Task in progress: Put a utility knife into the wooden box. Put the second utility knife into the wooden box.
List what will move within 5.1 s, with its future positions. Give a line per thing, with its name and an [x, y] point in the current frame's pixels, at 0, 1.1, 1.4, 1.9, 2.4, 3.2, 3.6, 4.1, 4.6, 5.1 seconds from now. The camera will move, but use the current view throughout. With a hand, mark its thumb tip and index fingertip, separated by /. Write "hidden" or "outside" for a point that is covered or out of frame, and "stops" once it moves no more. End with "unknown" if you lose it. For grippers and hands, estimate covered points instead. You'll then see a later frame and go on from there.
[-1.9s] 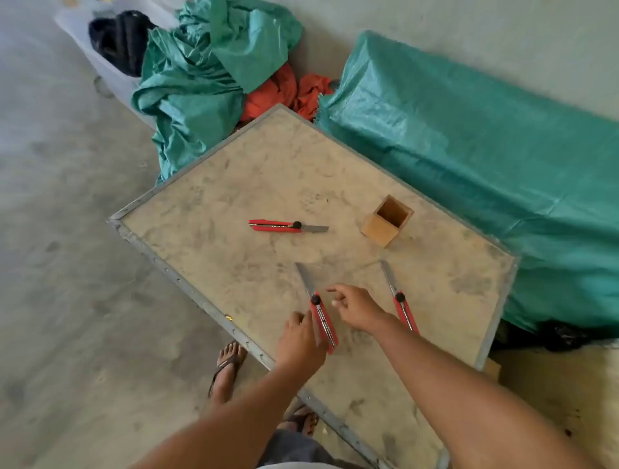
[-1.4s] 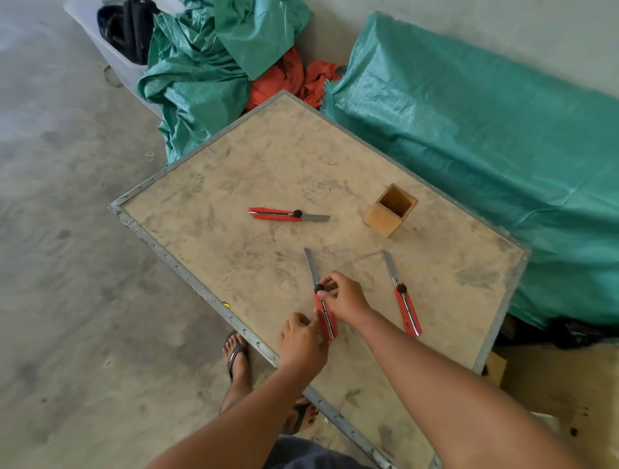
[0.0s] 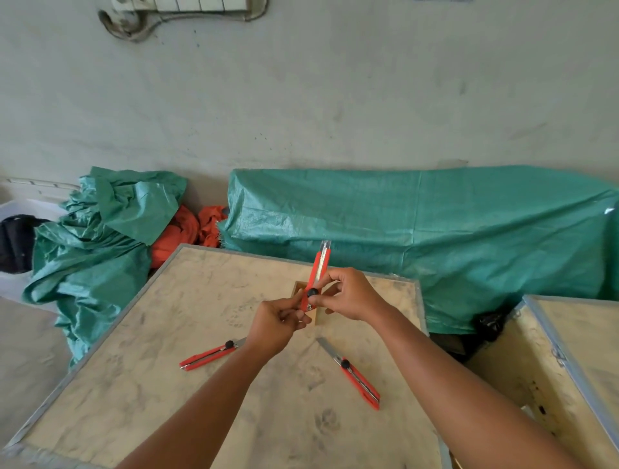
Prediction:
red utility knife: [315, 277] [313, 262] [317, 271] [316, 283] [314, 290] stops
red utility knife: [212, 355] [212, 355] [212, 355] [212, 355] [212, 355] [215, 352] [219, 350] [279, 310] [315, 289] [314, 287]
left hand: [297, 317]/[305, 298] [293, 289]/[299, 272] [294, 292]/[289, 274] [294, 305]/[290, 292] [282, 303]/[277, 291] [192, 370]/[202, 354] [205, 370]/[210, 356] [265, 340]/[268, 317] [311, 319]/[309, 298] [312, 318]/[307, 297]
right hand: [312, 302]/[315, 291] [312, 267]/[310, 253] [316, 274]/[315, 262] [316, 287]/[314, 278] [310, 297]/[309, 286] [220, 353]/[235, 341] [233, 336]/[235, 332] [287, 291]/[288, 286] [316, 307]/[312, 298] [313, 307]/[311, 296]

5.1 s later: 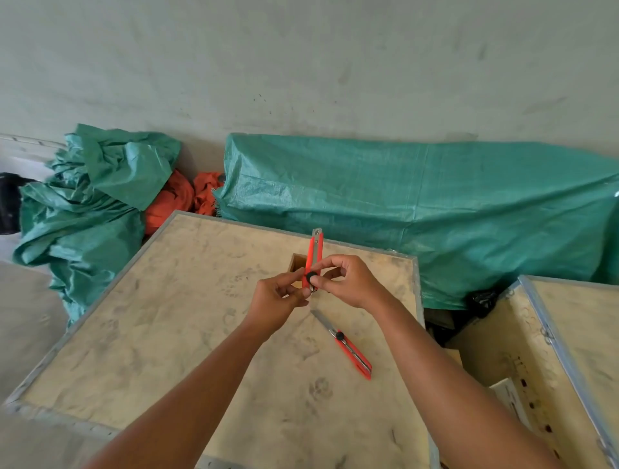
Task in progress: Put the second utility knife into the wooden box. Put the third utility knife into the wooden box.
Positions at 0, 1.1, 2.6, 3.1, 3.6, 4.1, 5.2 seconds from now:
red utility knife: [313, 261] [316, 244] [302, 261] stops
red utility knife: [351, 352] [351, 352] [351, 352] [350, 354] [345, 363] [340, 311] [329, 295]
left hand: [310, 292]/[306, 270] [302, 273]/[296, 254] [317, 316]/[312, 302] [326, 324]/[327, 321] [327, 332]/[330, 323] [326, 328]/[327, 314] [319, 328]/[320, 309]
right hand: [311, 281]/[310, 270] [319, 249]/[319, 240] [345, 318]/[341, 310] [341, 341]/[336, 332] [339, 349]/[337, 340] [343, 298]/[344, 290] [325, 316]/[331, 308]

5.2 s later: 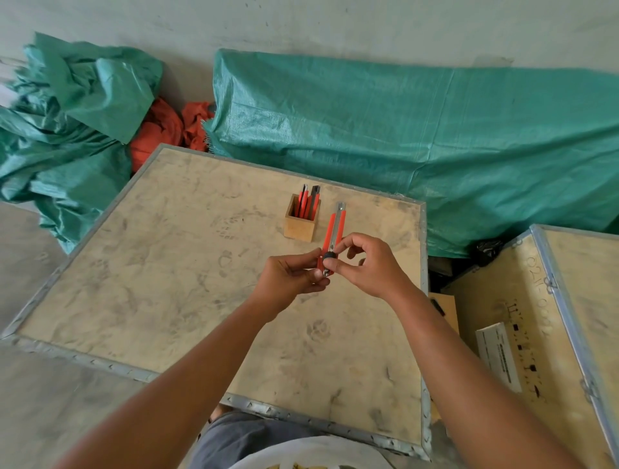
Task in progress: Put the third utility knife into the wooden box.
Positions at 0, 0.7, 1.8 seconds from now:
red utility knife: [333, 239] [325, 227] [315, 191]
left hand: [321, 274]/[322, 253] [312, 263]/[315, 241] [304, 219]/[299, 201]
right hand: [328, 261]/[334, 253] [319, 244]/[329, 243] [318, 205]/[316, 195]

